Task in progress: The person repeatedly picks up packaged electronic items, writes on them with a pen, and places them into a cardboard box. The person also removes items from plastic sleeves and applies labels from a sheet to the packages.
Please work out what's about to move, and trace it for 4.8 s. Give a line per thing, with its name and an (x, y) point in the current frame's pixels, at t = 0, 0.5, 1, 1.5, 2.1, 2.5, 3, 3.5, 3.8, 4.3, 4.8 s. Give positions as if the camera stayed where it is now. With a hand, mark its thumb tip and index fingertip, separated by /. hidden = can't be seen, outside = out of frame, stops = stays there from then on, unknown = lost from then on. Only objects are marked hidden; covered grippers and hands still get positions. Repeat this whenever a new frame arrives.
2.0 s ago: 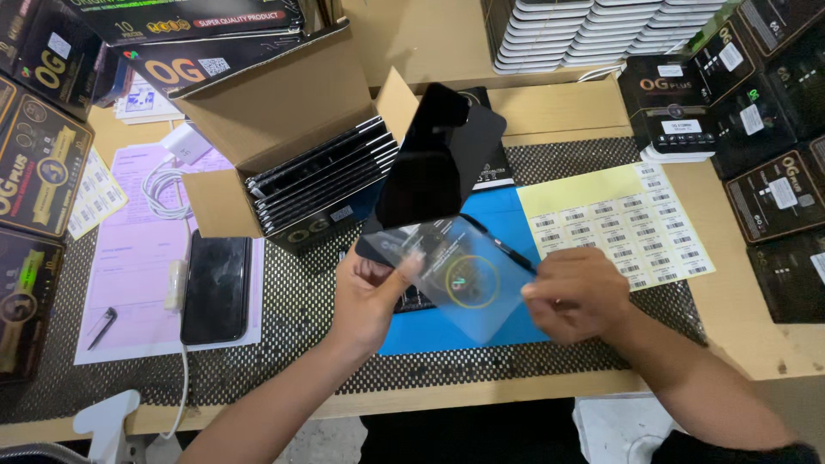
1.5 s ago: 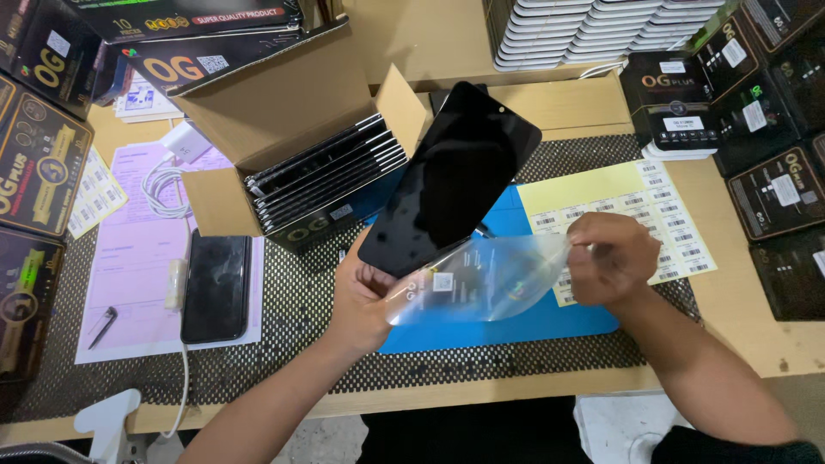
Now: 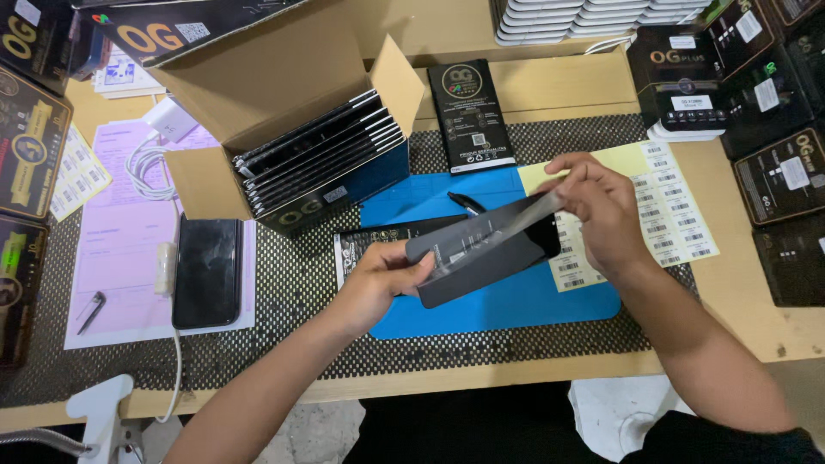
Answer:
phone display panel: (485, 251) (474, 253) (473, 231) (469, 203) (462, 164) (471, 181) (464, 182) (467, 189) (473, 199) (496, 230) (483, 208)
clear printed protective film: (483, 236) (478, 243) (477, 231) (479, 216) (497, 238) (492, 215) (464, 182) (467, 189) (473, 199) (496, 230) (483, 208)
left hand: (436, 257)/(454, 256) (407, 220)/(428, 224) (405, 216)/(434, 228) (409, 222)/(435, 220) (425, 258)/(415, 199) (440, 260)/(433, 205) (428, 249)/(420, 200) (435, 256)/(429, 203) (435, 259)/(434, 208) (439, 268)/(451, 226) (431, 254)/(433, 211)
right hand: (565, 184)/(562, 200) (573, 219)/(575, 229) (576, 203)/(576, 216) (581, 213)/(584, 221) (603, 213)/(600, 212) (594, 193)/(594, 199) (561, 198)/(565, 179) (501, 238)/(477, 204) (545, 191)/(548, 122) (538, 196)/(552, 189) (574, 204)/(557, 162)

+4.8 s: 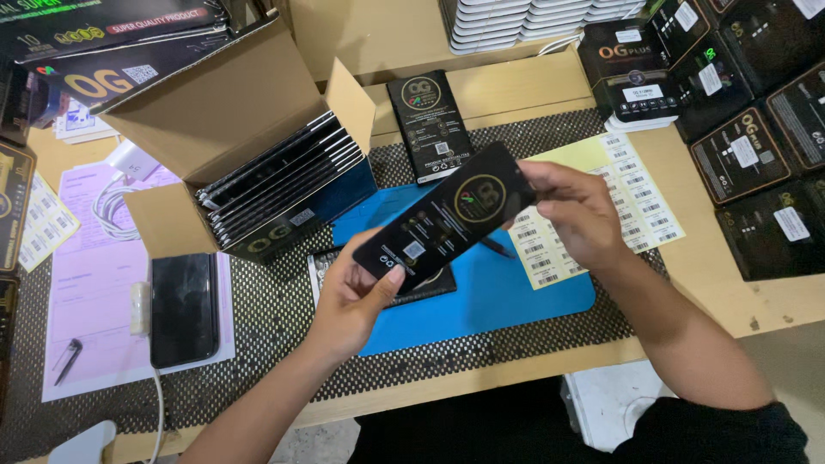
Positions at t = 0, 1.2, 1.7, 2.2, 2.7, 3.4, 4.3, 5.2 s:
phone display panel: (445, 217) (501, 279) (418, 246) (404, 241) stops
yellow barcode label sheet: (590, 210) (590, 210) (590, 210) (568, 229) (558, 229) stops
left hand: (398, 267)/(396, 225) (407, 279)/(457, 258) (410, 271)/(415, 240) (391, 265)/(395, 233) (387, 266)/(388, 233) (388, 268)/(385, 236) (395, 270)/(391, 235) (397, 265)/(393, 236)
right hand: (531, 204)/(511, 165) (514, 246)/(517, 233) (532, 164)/(513, 158) (531, 226)/(539, 189) (608, 165)/(611, 157) (608, 170)/(608, 172) (607, 169)/(613, 150) (607, 175)/(617, 170)

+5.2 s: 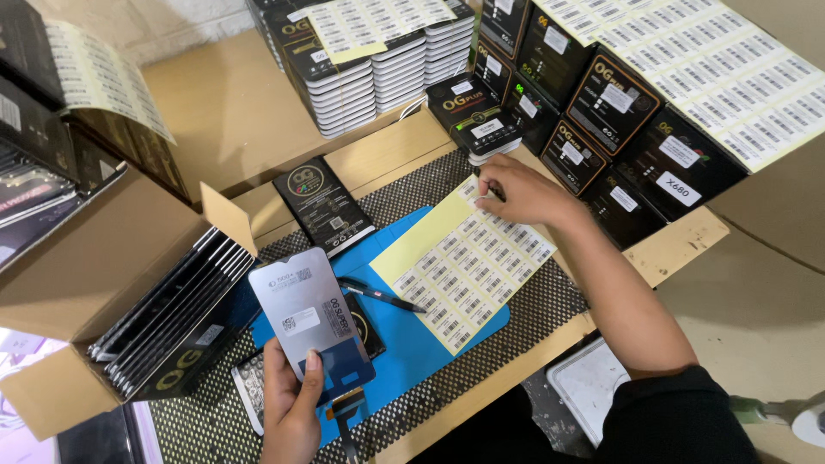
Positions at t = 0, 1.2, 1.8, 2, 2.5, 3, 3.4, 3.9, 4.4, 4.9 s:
phone display panel: (312, 326) (316, 326) (320, 329) (315, 334) (275, 340) (285, 344) (301, 340) (291, 345) stops
black pen: (383, 296) hidden hidden hidden (362, 302) (383, 263) (389, 307) (386, 335) stops
small white barcode sticker: (480, 200) (317, 358) (318, 350) (319, 351) (277, 352) (286, 352) (308, 347) (311, 359) stops
left hand: (311, 352)/(305, 323) (340, 370)/(319, 347) (336, 366)/(319, 353) (319, 358)/(315, 352) (263, 349)/(272, 325) (273, 344)/(279, 330) (301, 361)/(289, 325) (314, 373)/(280, 334) stops
right hand: (480, 205)/(486, 199) (327, 350)/(332, 343) (331, 334)/(346, 281) (340, 332)/(325, 292) (391, 318)/(406, 296) (387, 302)/(378, 293) (333, 336)/(350, 325) (330, 345)/(365, 346) (328, 338)/(354, 352) (327, 337)/(355, 349)

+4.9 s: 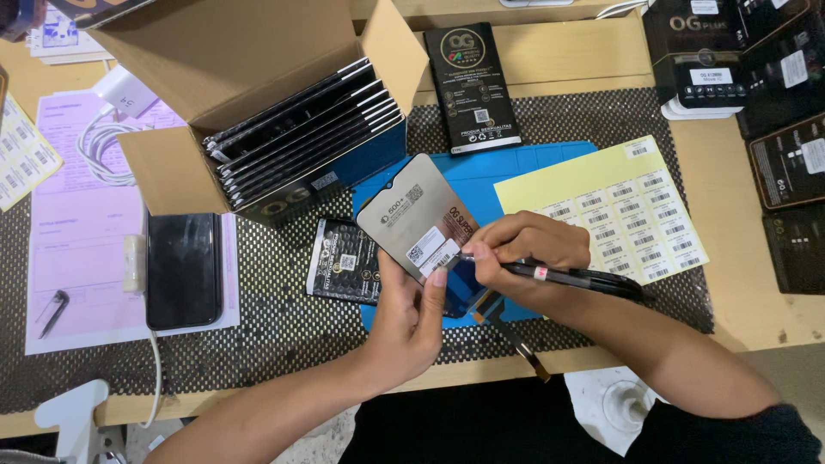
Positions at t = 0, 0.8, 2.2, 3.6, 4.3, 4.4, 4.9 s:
phone display panel: (425, 232) (425, 235) (446, 249) (510, 141) hidden hidden hidden
black OG sleeve package: (356, 264) (356, 264) (356, 264) (395, 233) (411, 232) (406, 220) (312, 110)
black pen: (552, 275) (583, 293) hidden (575, 296) stops
small white barcode sticker: (440, 258) (440, 263) (441, 262) (503, 139) hidden hidden hidden
left hand: (441, 274)/(413, 214) (442, 281)/(420, 223) (427, 247)/(446, 218) (447, 255)/(387, 163) (380, 229)/(385, 187) (375, 223)/(380, 196) (243, 140)/(253, 111)
right hand: (472, 242)/(497, 269) (479, 249)/(509, 276) (500, 214)/(483, 143) (593, 142)/(624, 96) (469, 219)/(463, 181) (485, 211)/(489, 156) (491, 195)/(487, 162)

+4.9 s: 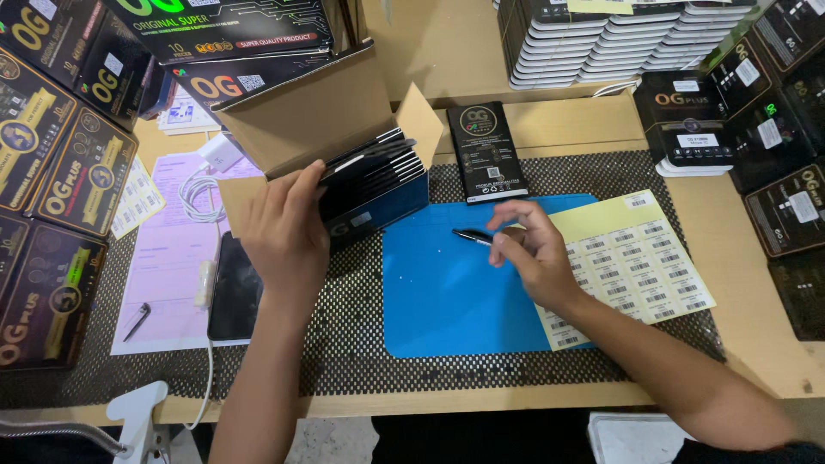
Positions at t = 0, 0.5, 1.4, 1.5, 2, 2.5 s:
black OG sleeve package: (486, 152) (486, 152) (487, 153) (490, 154) (494, 155) (470, 258)
left hand: (311, 184)/(320, 164) (332, 180)/(352, 149) (400, 212)/(367, 187) (396, 214)/(368, 191) (449, 282)/(384, 186) (469, 288)/(437, 210)
right hand: (499, 234)/(496, 208) (492, 238)/(481, 227) (508, 194)/(527, 180) (513, 194)/(526, 178) (520, 230)/(544, 230) (526, 265)/(511, 236)

